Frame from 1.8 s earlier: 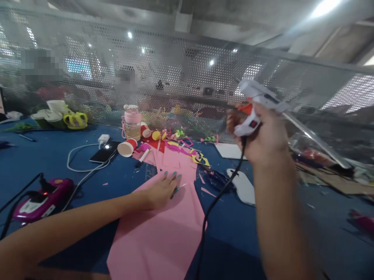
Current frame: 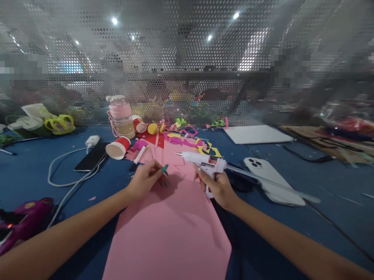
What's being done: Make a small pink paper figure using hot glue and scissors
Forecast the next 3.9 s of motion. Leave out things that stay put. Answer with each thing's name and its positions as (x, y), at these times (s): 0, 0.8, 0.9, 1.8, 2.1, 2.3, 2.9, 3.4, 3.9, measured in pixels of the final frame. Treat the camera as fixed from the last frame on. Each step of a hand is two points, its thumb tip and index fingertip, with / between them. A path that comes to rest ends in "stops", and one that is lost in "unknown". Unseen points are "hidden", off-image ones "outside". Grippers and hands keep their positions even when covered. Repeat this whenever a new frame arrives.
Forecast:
white hot glue gun: (208, 164) (198, 164) stops
right hand: (196, 169)/(196, 180) (188, 168)/(194, 179) (187, 169)/(194, 181) (186, 170)/(196, 183) (185, 169)/(197, 182) (185, 169)/(197, 181) (186, 169)/(197, 181) (185, 171)/(197, 181) (188, 169)/(196, 182)

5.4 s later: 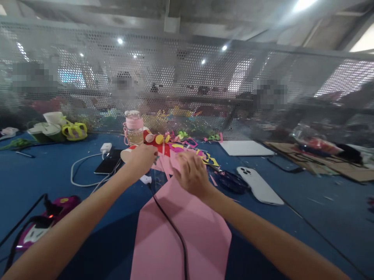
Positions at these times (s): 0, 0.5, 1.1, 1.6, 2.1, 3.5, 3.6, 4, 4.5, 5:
white hot glue gun: (143, 177) (135, 168) stops
large pink paper sheet: (180, 231) (180, 231) (180, 231) (180, 231) (181, 233) (184, 216) stops
left hand: (155, 155)/(155, 159) (181, 176)/(177, 170) (169, 220)/(171, 215) (174, 201)/(173, 185) (199, 216)/(200, 195) (170, 168)/(167, 171) (170, 168)/(167, 171) (170, 169)/(167, 170) stops
right hand: (172, 166)/(174, 158) (195, 164)/(198, 176) (195, 164)/(197, 177) (195, 164)/(197, 177) (189, 165)/(193, 172) (186, 170)/(186, 172) (186, 170)/(185, 172) (186, 170)/(183, 171) (186, 170)/(182, 171) (186, 169)/(185, 172)

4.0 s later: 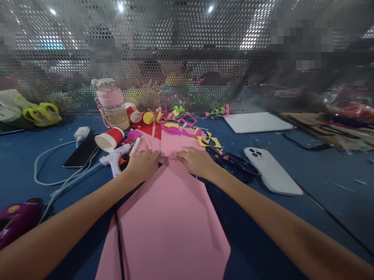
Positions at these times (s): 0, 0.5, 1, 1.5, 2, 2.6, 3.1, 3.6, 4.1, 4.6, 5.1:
left hand: (157, 157)/(155, 158) (153, 160)/(156, 158) (153, 159)/(154, 158) (157, 152)/(152, 152) (166, 162)/(160, 149) (170, 167)/(166, 151) (171, 165)/(167, 152) stops
right hand: (177, 157)/(174, 157) (177, 157)/(173, 157) (177, 156)/(177, 158) (180, 157)/(179, 159) (180, 157)/(176, 157) (179, 158)/(178, 160) (179, 158)/(179, 160) (179, 157)/(179, 162) (179, 157)/(181, 163) (178, 156)/(181, 163) (178, 155)/(178, 160)

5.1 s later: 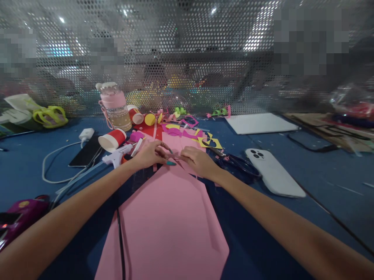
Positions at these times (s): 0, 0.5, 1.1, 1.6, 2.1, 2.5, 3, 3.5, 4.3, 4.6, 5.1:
left hand: (171, 163)/(169, 152) (172, 163)/(170, 152) (172, 163)/(169, 152) (169, 162)/(168, 152) (169, 161)/(167, 151) (170, 162)/(170, 153) (169, 161)/(170, 154) (169, 162)/(171, 148) (167, 151)/(167, 157) (170, 155)/(167, 159) (170, 157)/(165, 161)
right hand: (178, 156)/(178, 161) (179, 156)/(177, 160) (178, 156)/(177, 161) (191, 143)/(190, 156) (184, 148)/(191, 163) (182, 150)/(191, 164) stops

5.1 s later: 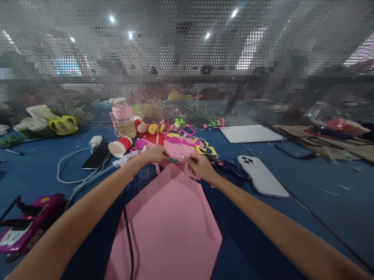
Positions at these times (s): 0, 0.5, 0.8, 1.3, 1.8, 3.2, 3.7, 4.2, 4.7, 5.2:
left hand: (172, 161)/(168, 165) (174, 161)/(169, 164) (171, 163)/(170, 163) (172, 165)/(170, 163) (170, 166)/(169, 165) (172, 166)/(172, 159) (172, 168)/(172, 163) (171, 166)/(169, 163) (173, 168)/(169, 164) (172, 170)/(168, 164)

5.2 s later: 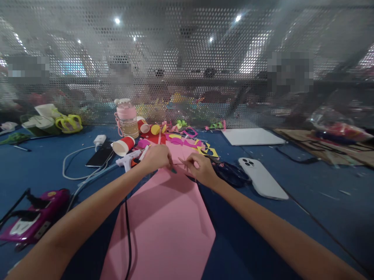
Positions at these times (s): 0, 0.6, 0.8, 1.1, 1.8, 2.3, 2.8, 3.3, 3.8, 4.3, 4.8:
left hand: (174, 169)/(170, 164) (171, 165)/(173, 163) (169, 162)/(171, 162) (167, 159)/(168, 159) (169, 163)/(166, 160) (171, 168)/(166, 164) (169, 165)/(169, 163) (171, 163)/(173, 157) (169, 165)/(171, 160) (169, 165)/(171, 161) (163, 159)/(164, 159)
right hand: (183, 160)/(187, 168) (181, 160)/(186, 168) (184, 156)/(186, 162) (194, 152)/(190, 158) (193, 155)/(190, 159) (185, 163)/(185, 157) (176, 164)/(173, 168) (176, 163)/(177, 166) (177, 164)/(175, 167) (193, 150)/(187, 147) (175, 176)/(176, 179)

